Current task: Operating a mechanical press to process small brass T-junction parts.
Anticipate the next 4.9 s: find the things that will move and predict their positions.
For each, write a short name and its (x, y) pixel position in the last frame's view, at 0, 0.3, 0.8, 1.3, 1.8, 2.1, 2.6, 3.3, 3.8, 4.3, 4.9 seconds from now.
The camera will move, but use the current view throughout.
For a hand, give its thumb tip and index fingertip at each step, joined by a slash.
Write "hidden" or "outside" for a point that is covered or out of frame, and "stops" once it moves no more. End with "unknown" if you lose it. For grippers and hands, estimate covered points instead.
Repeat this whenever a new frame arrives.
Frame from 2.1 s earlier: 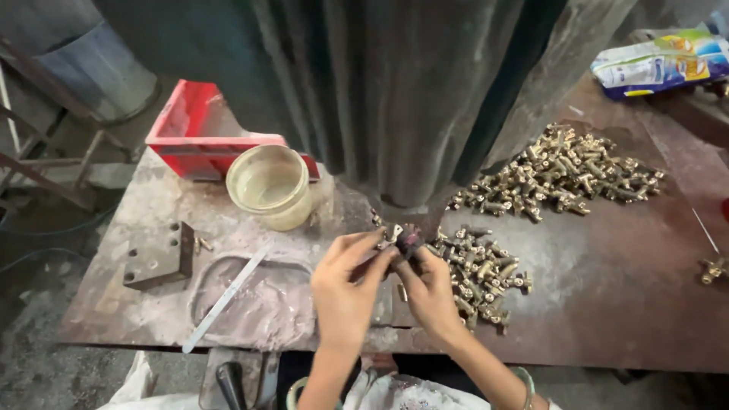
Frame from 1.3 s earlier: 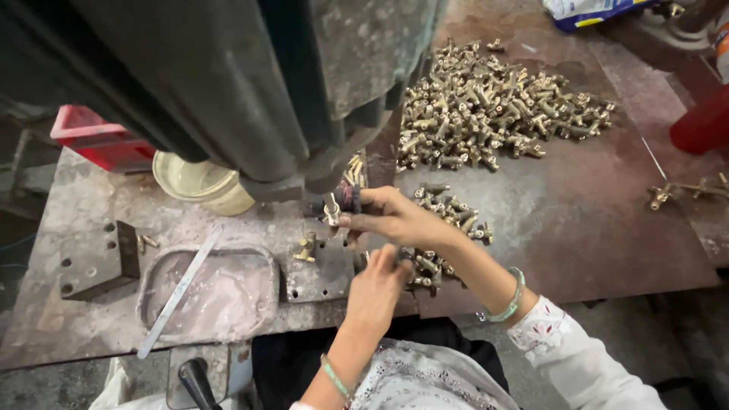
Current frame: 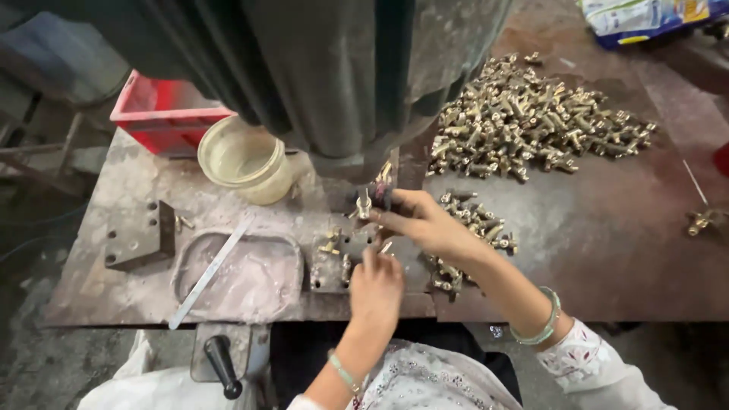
dark purple-stained grip pad: (380, 197) (384, 201) (385, 206) (384, 213) (385, 207) (387, 208) (385, 210) (383, 210) (383, 232) (384, 226) (386, 219)
yellow brass T-shaped key: (330, 243) (330, 243) (330, 243) (330, 243) (330, 243) (330, 243) (333, 256) (338, 279) (334, 263) (330, 249) (330, 249)
brass T-junction part: (363, 205) (367, 205) (368, 211) (368, 215) (369, 211) (370, 211) (368, 215) (366, 216) (365, 235) hidden hidden
brass T-junction part: (346, 268) (346, 268) (346, 268) (346, 268) (346, 268) (353, 272) (349, 274) (343, 276) (343, 276) (343, 276) (359, 220)
left hand: (389, 278)/(389, 265) (395, 266)/(392, 261) (259, 311)/(267, 296) (281, 307)/(278, 295) (341, 301)/(335, 292) (351, 291)/(337, 283) (340, 266)/(328, 254) (334, 290)/(321, 267) (323, 232)/(324, 217) (234, 220)/(227, 200) (360, 235)/(343, 217)
right hand: (372, 221)/(366, 222) (373, 221)/(364, 219) (376, 227)/(369, 227) (374, 228)/(365, 224) (374, 227)/(368, 226) (377, 224)/(367, 222) (374, 227)/(365, 225) (374, 226)/(365, 225) (375, 262)/(368, 244) (398, 295)/(382, 285) (376, 240)/(366, 226)

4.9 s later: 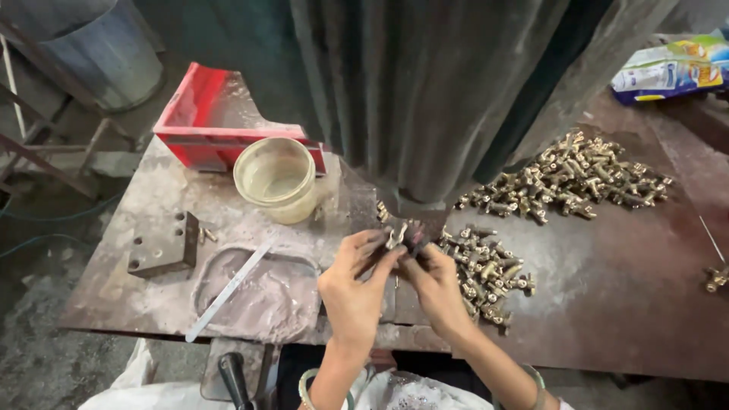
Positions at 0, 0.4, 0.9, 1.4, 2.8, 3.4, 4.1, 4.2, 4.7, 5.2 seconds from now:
dark purple-stained grip pad: (415, 237) (417, 219) (417, 211) (425, 211) (418, 225) (420, 223) (418, 225) stops
yellow brass T-shaped key: (354, 261) (354, 261) (354, 261) (354, 261) (354, 261) (354, 261) (354, 261) (354, 261) (361, 268) (374, 271)
brass T-junction part: (395, 236) (402, 231) (404, 224) (410, 226) (399, 230) (400, 227) (398, 228) (399, 227) (398, 230) (402, 234)
brass T-junction part: hidden hidden (450, 270) (432, 298) (368, 290) (368, 290) (380, 285) stops
left hand: (396, 250)/(381, 231) (432, 279)/(442, 267) (444, 282)/(446, 266) (411, 301)/(413, 274) (295, 308)/(299, 303) (353, 321)/(347, 311) (370, 313)/(367, 300) (369, 305)/(361, 291) (367, 279)/(356, 257) (365, 283)/(348, 247)
right hand: (404, 256)/(395, 242) (410, 241)/(405, 244) (412, 233)/(402, 233) (417, 236)/(408, 238) (406, 242)/(393, 236) (406, 241)/(396, 236) (404, 240)/(393, 238) (405, 240)/(395, 236) (403, 243)/(394, 242) (408, 248)/(399, 245)

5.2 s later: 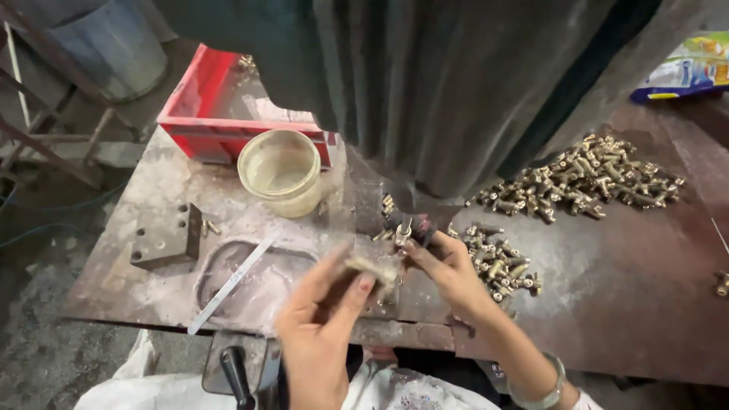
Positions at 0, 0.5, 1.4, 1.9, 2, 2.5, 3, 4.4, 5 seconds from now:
dark purple-stained grip pad: (421, 229) (417, 252) (414, 241) (420, 216) (419, 212) (417, 206) (420, 210) (416, 222) (421, 221)
brass T-junction part: (403, 233) (397, 251) hidden hidden hidden hidden hidden hidden hidden
brass T-junction part: (383, 287) (383, 287) (397, 237) (400, 228) stops
brass T-junction part: hidden hidden hidden hidden hidden (448, 298) hidden (380, 279) (380, 279)
left hand: (365, 284)/(348, 246) (363, 269)/(357, 247) (401, 259)/(391, 237) (442, 259)/(451, 251) (451, 242)/(453, 239) (434, 314)/(434, 286) (385, 289)/(393, 266) (367, 318)/(363, 307) (387, 288)/(366, 254)
right hand: (408, 247)/(399, 244) (406, 271)/(400, 269) (399, 262)/(392, 245) (413, 237)/(404, 238) (415, 237)/(407, 238) (413, 232)/(405, 233) (412, 237)/(401, 239) stops

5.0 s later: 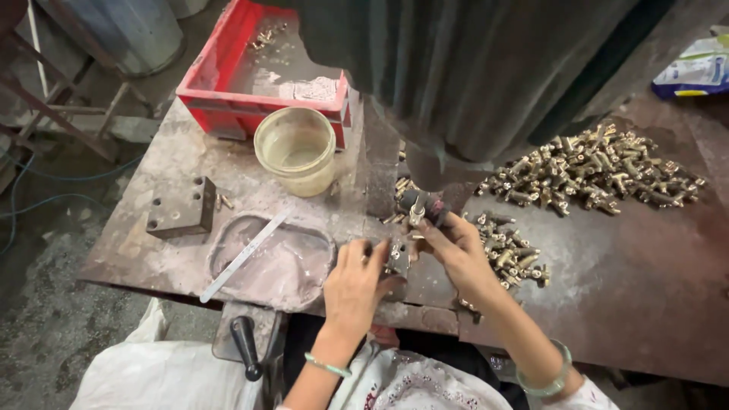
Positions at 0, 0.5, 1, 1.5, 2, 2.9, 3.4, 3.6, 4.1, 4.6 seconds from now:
dark purple-stained grip pad: (435, 210) (436, 215) (433, 215) (424, 269) (428, 253) (436, 220) (437, 218) (440, 217) (444, 200) (442, 203)
yellow brass T-shaped key: hidden hidden (374, 269) (373, 259) (373, 249) stops
brass T-junction part: (417, 213) (418, 218) (414, 217) (408, 267) hidden hidden hidden hidden hidden hidden
brass T-junction part: (395, 256) (395, 256) (395, 256) hidden hidden (418, 215) (417, 210) (420, 210) stops
brass T-junction part: hidden hidden hidden hidden hidden hidden hidden hidden (463, 292) (427, 280)
left hand: (397, 275)/(378, 240) (372, 266)/(376, 246) (371, 274)/(360, 251) (373, 251)/(378, 235) (298, 209)/(294, 189) (413, 238)/(408, 216) (476, 277)/(474, 258) (493, 250)/(489, 236) (445, 307)/(449, 284) (384, 276)/(387, 261)
right hand: (422, 228)/(412, 226) (422, 232)/(412, 229) (420, 231)/(410, 231) (419, 276)/(410, 269) (426, 306)/(419, 295) (421, 236)/(415, 214) (419, 230)/(413, 229) (420, 234)/(417, 216) (430, 224)/(421, 219) (426, 228)/(417, 225)

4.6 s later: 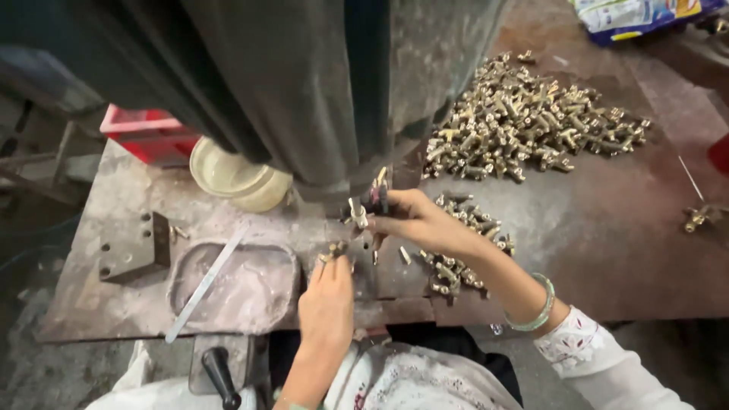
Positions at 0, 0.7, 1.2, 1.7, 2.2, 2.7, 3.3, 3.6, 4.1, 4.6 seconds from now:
dark purple-stained grip pad: (378, 200) (379, 206) (380, 212) (380, 215) (383, 216) (381, 215) (385, 237) (386, 334) (373, 259) (390, 224)
yellow brass T-shaped key: (333, 252) (333, 252) (333, 252) (333, 252) (331, 269) (330, 287) (323, 264) (319, 252) stops
brass T-junction part: (359, 216) (359, 210) (359, 218) (359, 221) (362, 218) (359, 216) (367, 241) (362, 336) hidden hidden
brass T-junction part: (375, 281) (341, 273) (341, 273) (341, 273) (341, 273) (341, 273) (341, 273) (341, 273) (349, 266) (359, 230)
left hand: (343, 282)/(344, 266) (331, 313)/(336, 300) (271, 306)/(267, 297) (326, 307)/(320, 299) (333, 257)/(317, 244) (322, 298)/(315, 277) (316, 261)/(316, 239) (357, 350)/(358, 331) (340, 281)/(326, 260) (353, 269)/(350, 256)
right hand: (366, 229)/(358, 228) (368, 232)/(364, 232) (368, 230)/(357, 225) (367, 233)/(359, 230) (368, 229)/(359, 228) (368, 233)/(360, 233) (378, 261)/(373, 249) (382, 334)/(374, 321) (377, 279)/(367, 268) (373, 238)/(366, 237)

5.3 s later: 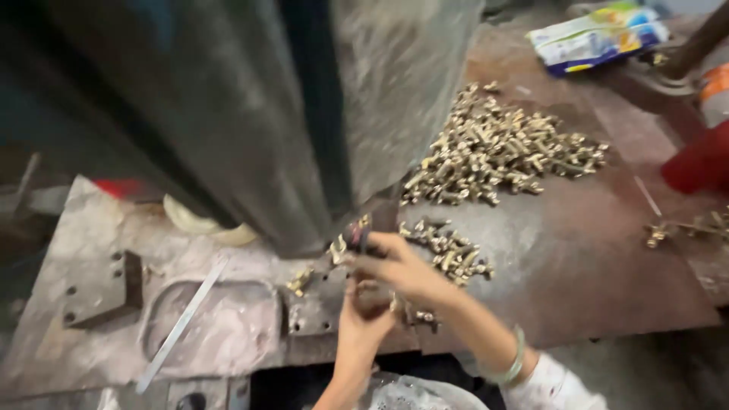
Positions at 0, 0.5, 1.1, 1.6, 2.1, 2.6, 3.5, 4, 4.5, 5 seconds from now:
dark purple-stained grip pad: (358, 238) (361, 233) (361, 239) (362, 249) (363, 246) (359, 247) (359, 248) (362, 249) (370, 262) (381, 382)
yellow brass T-shaped key: (300, 282) (300, 282) (300, 282) (300, 282) (300, 282) (300, 282) (310, 306) (317, 322) (313, 314) (307, 305)
brass T-junction part: (339, 249) (341, 249) (339, 256) (339, 255) (337, 255) (335, 256) (339, 261) (339, 258) (339, 277) hidden
left hand: (382, 321)/(380, 300) (350, 350)/(356, 316) (414, 314)/(406, 305) (382, 354)/(378, 348) (254, 360)/(257, 352) (299, 360)/(292, 350) (299, 313)/(295, 285) (312, 333)/(305, 312) (328, 310)/(334, 278) outside/(335, 384)
right hand: (351, 256)/(349, 258) (354, 263)/(346, 264) (346, 275)/(334, 271) (349, 270)/(345, 271) (354, 264)/(343, 257) (352, 267)/(341, 263) (351, 267)/(341, 266) (352, 272)/(343, 271) (366, 279)/(353, 271) (377, 403)/(358, 377)

